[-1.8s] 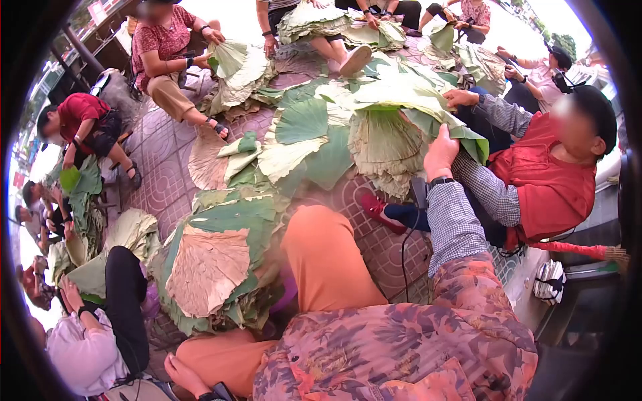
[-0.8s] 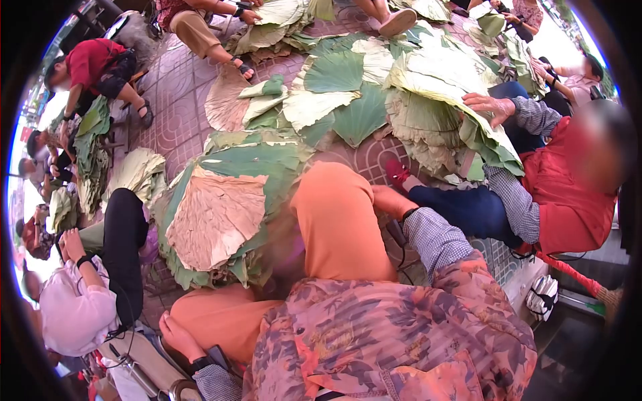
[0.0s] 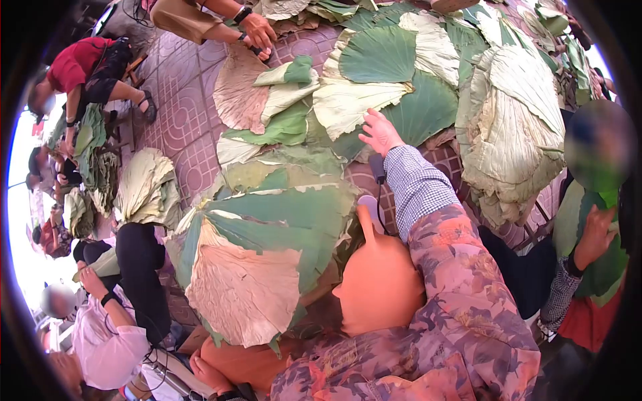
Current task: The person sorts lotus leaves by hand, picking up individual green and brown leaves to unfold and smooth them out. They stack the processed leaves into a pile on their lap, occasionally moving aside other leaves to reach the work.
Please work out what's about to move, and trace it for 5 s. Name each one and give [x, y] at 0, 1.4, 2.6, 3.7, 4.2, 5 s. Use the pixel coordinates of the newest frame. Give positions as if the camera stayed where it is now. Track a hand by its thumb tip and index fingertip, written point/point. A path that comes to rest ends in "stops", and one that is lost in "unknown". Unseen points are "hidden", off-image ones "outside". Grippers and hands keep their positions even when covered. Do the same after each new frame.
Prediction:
cream folded lotus leaf: [353, 103] [356, 102] [537, 108] [575, 211] stops
olive green lotus leaf: [346, 146] [352, 143] [524, 305] [497, 172] [464, 248] [544, 181]
right hand: [364, 114]/[369, 110] [373, 106]/[371, 109] [589, 149]/[583, 148] [539, 158]/[536, 154] [493, 218]/[487, 213] [573, 164]/[571, 151]

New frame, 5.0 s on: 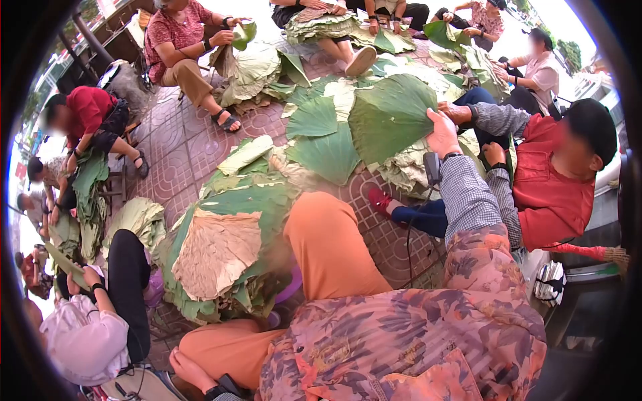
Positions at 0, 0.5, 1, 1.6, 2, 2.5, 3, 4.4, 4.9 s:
olive green lotus leaf: [391, 118] [405, 126] [395, 157] [396, 157] [384, 119] [414, 107] [405, 123] [381, 135] [381, 135]
right hand: [427, 108]/[425, 104] [424, 131]/[435, 110] [412, 149]/[428, 139] [421, 139]/[424, 136] [407, 106]/[403, 103] [440, 83]/[450, 74] [395, 141]/[400, 125] [332, 163]/[340, 165] [338, 175]/[342, 173]

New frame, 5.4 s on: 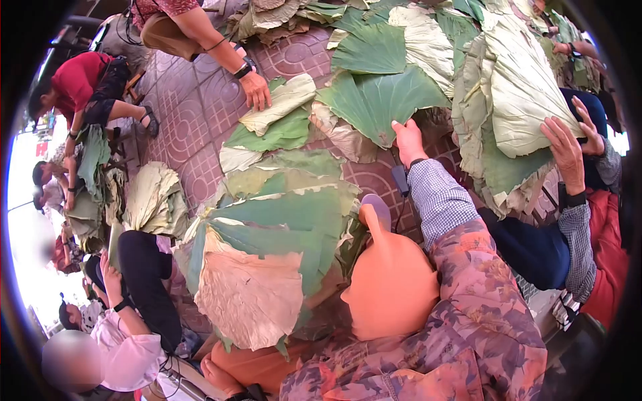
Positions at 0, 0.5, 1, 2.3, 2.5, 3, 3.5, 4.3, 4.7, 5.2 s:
green fan-shaped lotus leaf with pale underside: [381, 102] [380, 81] [37, 241] [152, 242] [159, 231] [144, 239] [156, 252] [227, 234] [205, 254] [226, 254]
left hand: [205, 360]/[211, 354] [211, 369]/[212, 362] outside/[188, 393] [147, 345]/[140, 329] [153, 339]/[146, 317] [147, 334]/[143, 319] [152, 336]/[146, 320] [158, 344]/[148, 332] [203, 344]/[189, 335] [219, 356]/[210, 342]
right hand: [393, 123]/[394, 116] [411, 135]/[403, 113] unknown

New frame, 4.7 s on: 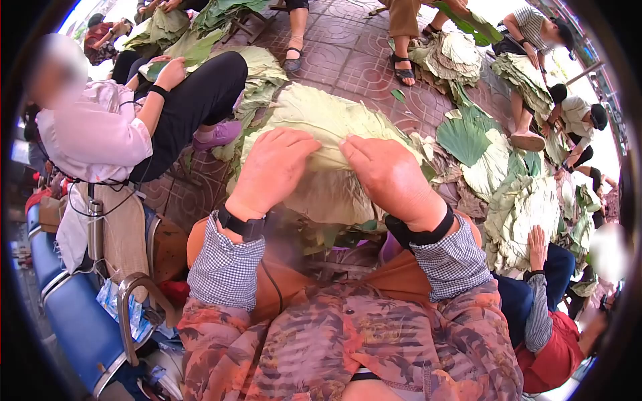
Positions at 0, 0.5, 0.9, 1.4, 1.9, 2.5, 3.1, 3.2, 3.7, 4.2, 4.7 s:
green fan-shaped lotus leaf with pale underside: [326, 128] [331, 146] [343, 157] stops
crumpled pale green and tan lotus leaf: hidden hidden hidden [433, 146] [424, 147] [482, 126] [337, 122] [334, 119] [353, 98] [337, 120] [305, 138]
wrinkled brown lotus leaf: hidden hidden hidden [442, 162] [442, 162] [453, 145] [302, 155] [302, 162] [290, 144] [268, 112] [248, 89]
left hand: [302, 166]/[313, 144] [297, 191]/[319, 169] [326, 188]/[335, 170] [351, 190]/[360, 170] [349, 181]/[354, 168] [356, 183]/[364, 157] [285, 131]/[288, 111] [280, 133]/[281, 114] [268, 110]/[275, 100] [262, 113]/[259, 98] [241, 117]/[255, 98]
right hand: [361, 167]/[351, 152] [344, 219]/[335, 205] [434, 156]/[422, 138] [436, 178]/[442, 158] [415, 171]/[417, 149] [486, 124]/[481, 118] [366, 114]/[355, 99] [367, 116]/[357, 102] [392, 103]/[386, 87] [390, 118]/[383, 106] [384, 118]/[385, 89]

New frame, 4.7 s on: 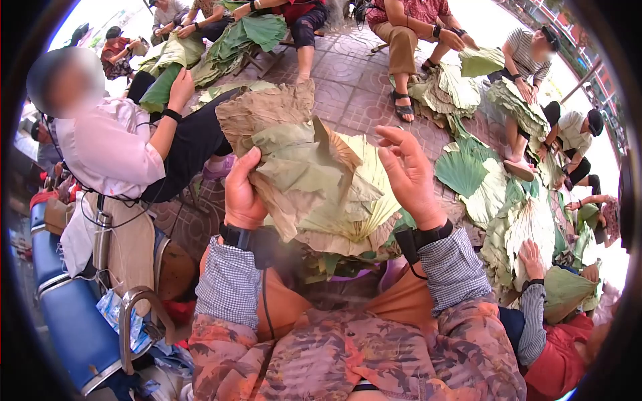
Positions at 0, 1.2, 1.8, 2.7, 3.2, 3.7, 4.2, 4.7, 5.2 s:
crumpled pale green and tan lotus leaf: [311, 172] [370, 154] [418, 155] [329, 190] [338, 241] stops
wrinkled brown lotus leaf: [261, 125] [254, 150] [251, 147] [226, 152] [312, 171] [332, 152] [341, 167] [382, 143] [342, 178]
left hand: [256, 151]/[268, 135] [241, 141]/[246, 132] [239, 143]/[247, 133] [205, 147]/[208, 137] [299, 171]/[298, 142] [304, 156]/[292, 123] [321, 173]/[324, 157] [283, 155]/[280, 140] [324, 194]/[328, 179]
right hand: [379, 155]/[380, 130] [420, 132]/[397, 129] [462, 130]/[446, 120] [336, 236]/[320, 212] [359, 162]/[366, 123] [375, 158]/[379, 139] [364, 168]/[359, 155] [410, 141]/[409, 130] [334, 229]/[327, 213]

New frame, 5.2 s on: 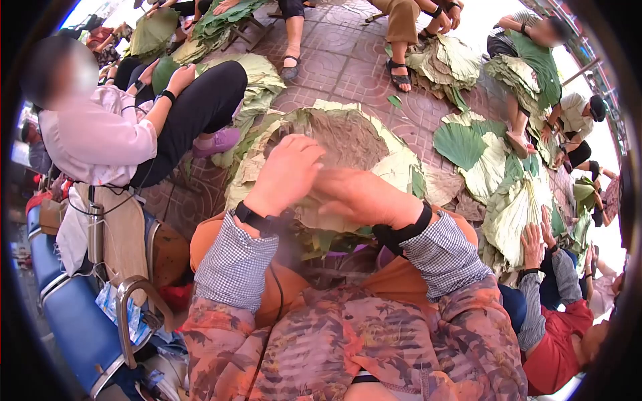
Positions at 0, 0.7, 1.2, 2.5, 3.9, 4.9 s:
wrinkled brown lotus leaf: [336, 148] [325, 159] stops
left hand: [316, 166]/[320, 149] [316, 189]/[294, 147] [325, 170]/[307, 136] [298, 186]/[270, 173] [312, 167]/[302, 136] [328, 192]/[319, 151]
right hand: [328, 204]/[320, 187] [349, 188]/[347, 158] [347, 186]/[345, 161] [352, 174]/[359, 140] [336, 191]/[335, 155] [335, 192]/[333, 159]

